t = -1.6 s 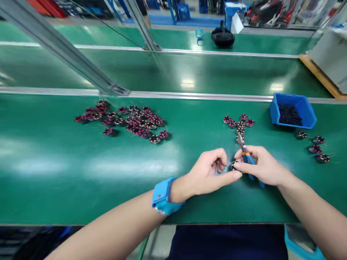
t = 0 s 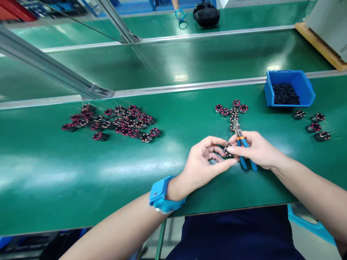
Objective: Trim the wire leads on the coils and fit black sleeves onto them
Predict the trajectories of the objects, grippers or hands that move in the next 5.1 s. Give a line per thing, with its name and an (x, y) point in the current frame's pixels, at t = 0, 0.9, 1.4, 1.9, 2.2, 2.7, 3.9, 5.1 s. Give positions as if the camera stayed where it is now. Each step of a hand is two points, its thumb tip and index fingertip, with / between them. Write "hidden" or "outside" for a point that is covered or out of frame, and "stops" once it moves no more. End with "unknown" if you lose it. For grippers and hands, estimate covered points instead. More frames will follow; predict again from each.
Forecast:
blue-handled cutting pliers: (240, 138) (244, 136) (250, 151) (250, 160) (250, 161) (249, 161) (251, 133) (251, 130)
black coil with pale windings: (229, 151) (231, 157) (214, 154) (215, 161) (216, 162) (161, 128) stops
black coil with pale windings: (233, 127) (233, 127) (233, 127) (233, 127) (233, 127) (233, 127) (240, 144) (238, 137)
left hand: (236, 165)/(226, 146) (238, 168)/(227, 151) (229, 165)/(228, 152) (227, 172)/(231, 159) (227, 174)/(231, 160) (187, 134)/(178, 117) (241, 150)/(232, 158) (216, 119)/(211, 127)
right hand: (224, 154)/(230, 145) (226, 151)/(234, 141) (245, 162)/(241, 163) (247, 172)/(244, 174) (246, 173)/(245, 174) (246, 173)/(246, 175) (239, 147)/(240, 140) (236, 136)/(240, 134)

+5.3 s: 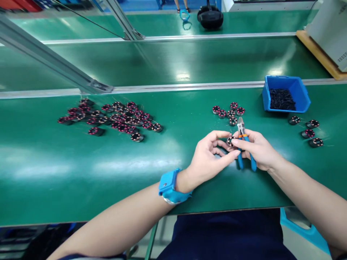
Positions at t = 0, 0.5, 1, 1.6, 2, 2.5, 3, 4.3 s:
blue-handled cutting pliers: (243, 135) (243, 138) (253, 129) (262, 123) (262, 125) (253, 131) (239, 140) (254, 131)
black coil with pale windings: (231, 142) (223, 150) (227, 157) (221, 150) (162, 124) stops
black coil with pink windings: (216, 110) (216, 110) (216, 110) (216, 110) (216, 110) (210, 130) (220, 150) (223, 159)
left hand: (239, 154)/(230, 137) (227, 153)/(224, 147) (228, 161)/(225, 151) (221, 156)/(218, 141) (197, 132)/(191, 111) (213, 135)/(212, 124) (226, 153)/(217, 153) (235, 167)/(222, 158)
right hand: (228, 144)/(234, 139) (226, 149)/(233, 142) (234, 137)/(244, 131) (245, 128)/(253, 123) (244, 131)/(251, 125) (237, 139)/(242, 134) (225, 151)/(229, 143) (236, 141)/(244, 137)

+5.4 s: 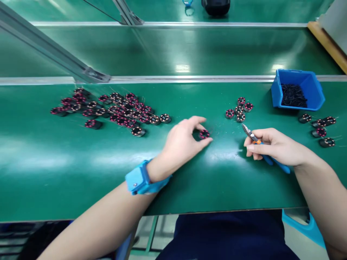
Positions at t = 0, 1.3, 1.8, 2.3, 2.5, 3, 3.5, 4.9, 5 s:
blue-handled cutting pliers: (257, 142) (252, 137) (249, 135) (252, 135) (251, 136) (250, 138) (250, 139) (249, 165) (249, 166)
black coil with pink windings: (204, 134) (170, 110) stops
black coil with pink windings: (230, 113) (234, 139) (231, 141) (238, 142) (237, 147) (237, 148) (237, 146) (216, 165) (216, 166)
left hand: (209, 139)/(205, 122) (249, 140)/(230, 142) (253, 138)/(231, 140) (236, 124)/(228, 134) (245, 136)/(234, 133) (236, 126)/(231, 131) (236, 140)/(234, 127) (226, 177)/(230, 164) (226, 177)/(230, 165)
right hand: (246, 151)/(247, 151) (233, 153)/(239, 141) (235, 152)/(235, 140) (237, 144)/(236, 139) (236, 149)/(236, 141) (235, 150)/(235, 143) (236, 148)/(233, 135) (240, 179)/(235, 179) (240, 179)/(237, 179)

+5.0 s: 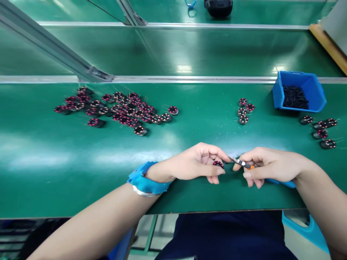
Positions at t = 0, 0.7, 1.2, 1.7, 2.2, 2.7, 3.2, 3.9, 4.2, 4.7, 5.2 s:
blue-handled cutting pliers: (250, 166) (251, 166) (251, 165) (249, 166) (247, 166) (248, 167) (250, 163) (280, 122) (283, 117) (250, 139) (247, 146)
black coil with pink windings: (219, 165) (218, 165) (218, 167) (219, 171) (220, 173) (220, 174) (224, 172) (153, 126) stops
black coil with pale windings: (243, 119) (243, 119) (243, 119) (243, 119) (243, 119) (243, 119) (243, 119) (243, 119) (244, 121) (221, 145) (234, 158)
left hand: (228, 177)/(232, 165) (228, 176)/(232, 165) (230, 179)/(230, 166) (230, 183)/(231, 171) (231, 185)/(235, 173) (231, 186)/(235, 174) (229, 187)/(237, 170) (229, 142)/(221, 120) (252, 124)/(243, 118) (233, 151)/(228, 141) (237, 168)/(242, 141)
right hand: (242, 179)/(238, 179) (242, 177)/(240, 181) (242, 175)/(243, 180) (242, 179)/(238, 180) (242, 178)/(249, 179) (242, 179)/(250, 180) (244, 173)/(250, 179) (270, 124)/(268, 111) (272, 117)/(271, 107) (242, 144)/(235, 141) (233, 158)/(230, 148)

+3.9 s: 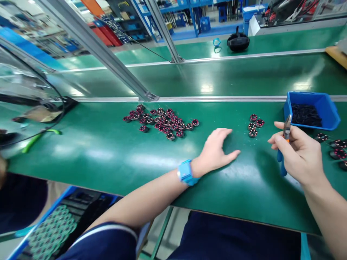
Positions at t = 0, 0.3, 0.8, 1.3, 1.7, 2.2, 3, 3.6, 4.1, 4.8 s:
blue-handled cutting pliers: (286, 136) (290, 132) (257, 150) (253, 155) (252, 157) (252, 155) (253, 153) (252, 152) (251, 152) (293, 129)
black coil with pale windings: (253, 133) (254, 134) (230, 152) (239, 164) (239, 163) (240, 161) (241, 159) (241, 155) (239, 154) (188, 131)
left hand: (239, 152)/(233, 131) (262, 138)/(254, 131) (240, 159)/(237, 150) (244, 175)/(249, 150) (236, 155)/(229, 165) (236, 153)/(231, 160) (243, 154)/(233, 157) (246, 164)/(238, 150) (245, 158)/(241, 152) (205, 141)/(202, 123)
right hand: (275, 137)/(274, 125) (279, 131)/(279, 122) (249, 154)/(244, 151) (239, 164)/(238, 156) (237, 166)/(239, 157) (238, 162)/(241, 158) (239, 157)/(243, 157) (238, 154)/(242, 154) (238, 152)/(240, 156) (281, 128)/(279, 128)

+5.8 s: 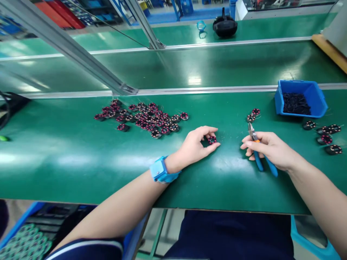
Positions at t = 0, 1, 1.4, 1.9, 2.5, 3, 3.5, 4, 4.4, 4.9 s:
blue-handled cutting pliers: (255, 141) (244, 156) (245, 155) (247, 145) (246, 145) (257, 159) (255, 166) stops
black coil with pink windings: (211, 140) (232, 161) (233, 160) (236, 148) (229, 146) (224, 160) (224, 165) stops
left hand: (219, 146)/(219, 133) (231, 150)/(221, 158) (228, 165)/(213, 169) (236, 170)/(229, 142) (235, 156)/(233, 145) (228, 166)/(235, 160) (227, 171)/(237, 163) stops
right hand: (241, 144)/(244, 145) (230, 164)/(232, 164) (230, 163)/(232, 162) (232, 149)/(235, 149) (231, 151)/(236, 148) (246, 170)/(245, 172) (245, 179)/(249, 182) (245, 180)/(250, 183) (246, 181)/(251, 184) (248, 180)/(254, 185)

